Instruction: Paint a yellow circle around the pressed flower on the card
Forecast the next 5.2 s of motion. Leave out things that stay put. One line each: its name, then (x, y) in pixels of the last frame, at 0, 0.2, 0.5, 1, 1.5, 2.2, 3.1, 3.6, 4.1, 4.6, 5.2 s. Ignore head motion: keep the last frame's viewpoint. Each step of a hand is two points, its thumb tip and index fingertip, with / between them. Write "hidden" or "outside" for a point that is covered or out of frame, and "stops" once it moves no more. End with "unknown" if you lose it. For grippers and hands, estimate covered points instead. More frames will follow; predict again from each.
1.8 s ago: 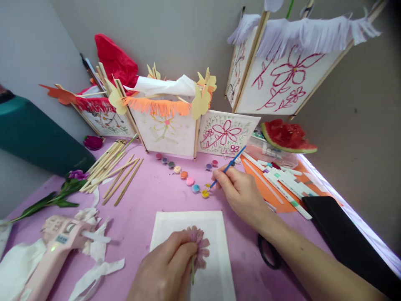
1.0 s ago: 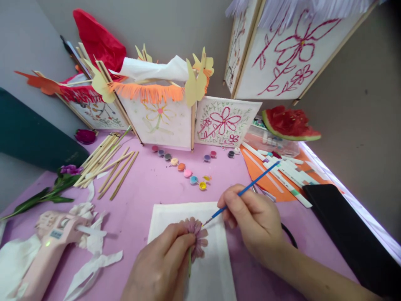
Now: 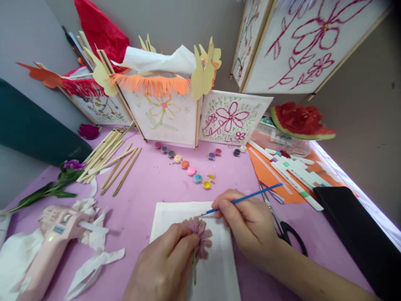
right hand: (222, 200)/(213, 211) (222, 201)/(214, 213) (223, 203)/(215, 216) (224, 204)/(216, 217) (222, 205)/(214, 219) (226, 204)/(218, 219) (224, 204)/(215, 217) (227, 207)/(219, 221) (226, 206)/(218, 220) (228, 207)/(221, 223) (229, 207)/(222, 223)

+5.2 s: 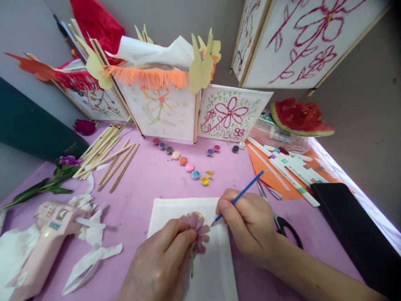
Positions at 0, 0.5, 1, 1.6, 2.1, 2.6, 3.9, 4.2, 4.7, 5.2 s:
blue paintbrush: (237, 199) (269, 185) (242, 170) (241, 196) (237, 203) (237, 202) (227, 208) (273, 186) (240, 173) (262, 185)
right hand: (226, 202)/(219, 219) (236, 182)/(225, 189) (225, 172)/(216, 180) (227, 198)/(218, 213) (224, 207)/(219, 223) (225, 207)/(219, 223) (216, 215)/(217, 234) (240, 188)/(229, 201) (222, 177)/(213, 183) (242, 187)/(230, 203)

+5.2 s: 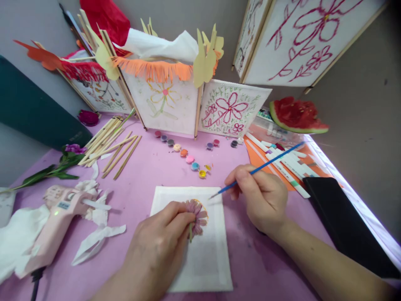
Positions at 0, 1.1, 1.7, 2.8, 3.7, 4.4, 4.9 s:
blue paintbrush: (256, 171) (247, 226) (246, 226) (255, 219) (251, 228) (245, 227) (276, 203)
right hand: (238, 173)/(227, 187) (227, 228)/(216, 241) (228, 227)/(216, 241) (234, 219)/(225, 230) (229, 231)/(219, 246) (223, 231)/(214, 245) (246, 201)/(232, 212)

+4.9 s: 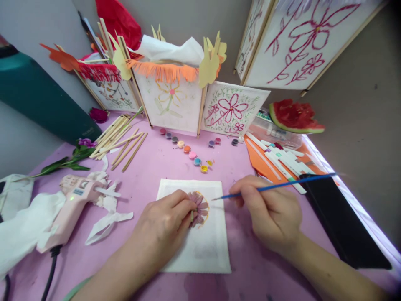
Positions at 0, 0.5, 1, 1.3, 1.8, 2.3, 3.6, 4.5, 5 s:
blue paintbrush: (271, 187) (236, 149) (233, 139) (217, 158) (212, 162) (206, 168) (206, 171) (228, 149) (238, 143)
right hand: (245, 187)/(231, 197) (221, 152)/(219, 167) (213, 148)/(212, 165) (203, 163)/(204, 180) (200, 165)/(203, 182) (195, 171)/(195, 185) (193, 175)/(191, 189) (213, 153)/(211, 163) (220, 150)/(218, 164)

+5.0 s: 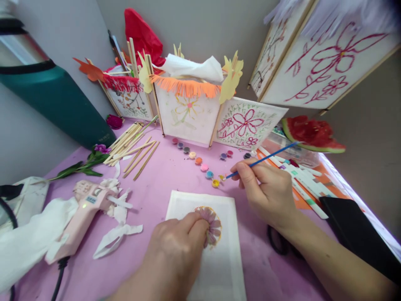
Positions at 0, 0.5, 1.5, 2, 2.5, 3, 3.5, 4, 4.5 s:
blue paintbrush: (259, 161) (321, 236) hidden (219, 181) (218, 184) (214, 188) (209, 192) (211, 190) (214, 193)
left hand: (203, 227)/(209, 230) (202, 233)/(216, 226) (182, 232)/(183, 242) (206, 272)/(207, 237) (212, 272)/(208, 234) (210, 269)/(208, 235) (209, 265)/(208, 236) (211, 267)/(207, 236) (209, 264)/(207, 236)
right hand: (238, 167)/(235, 181) (286, 233)/(268, 245) unknown

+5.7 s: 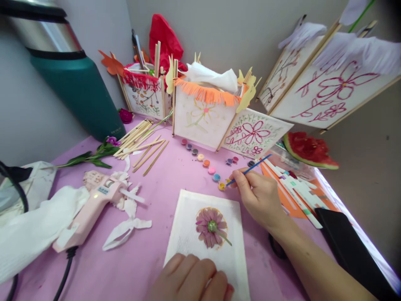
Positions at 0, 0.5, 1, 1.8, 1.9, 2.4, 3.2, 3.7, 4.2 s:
blue paintbrush: (247, 171) (337, 205) (221, 289) (214, 274) (214, 275) (215, 276) (217, 278) (218, 283) (222, 288)
right hand: (237, 173)/(236, 186) (305, 199)/(285, 204) (216, 282)/(203, 265) (209, 260)/(202, 245) (209, 260)/(202, 246) (208, 260)/(203, 246) (208, 263)/(201, 251) (211, 273)/(203, 261) (213, 276)/(204, 267)

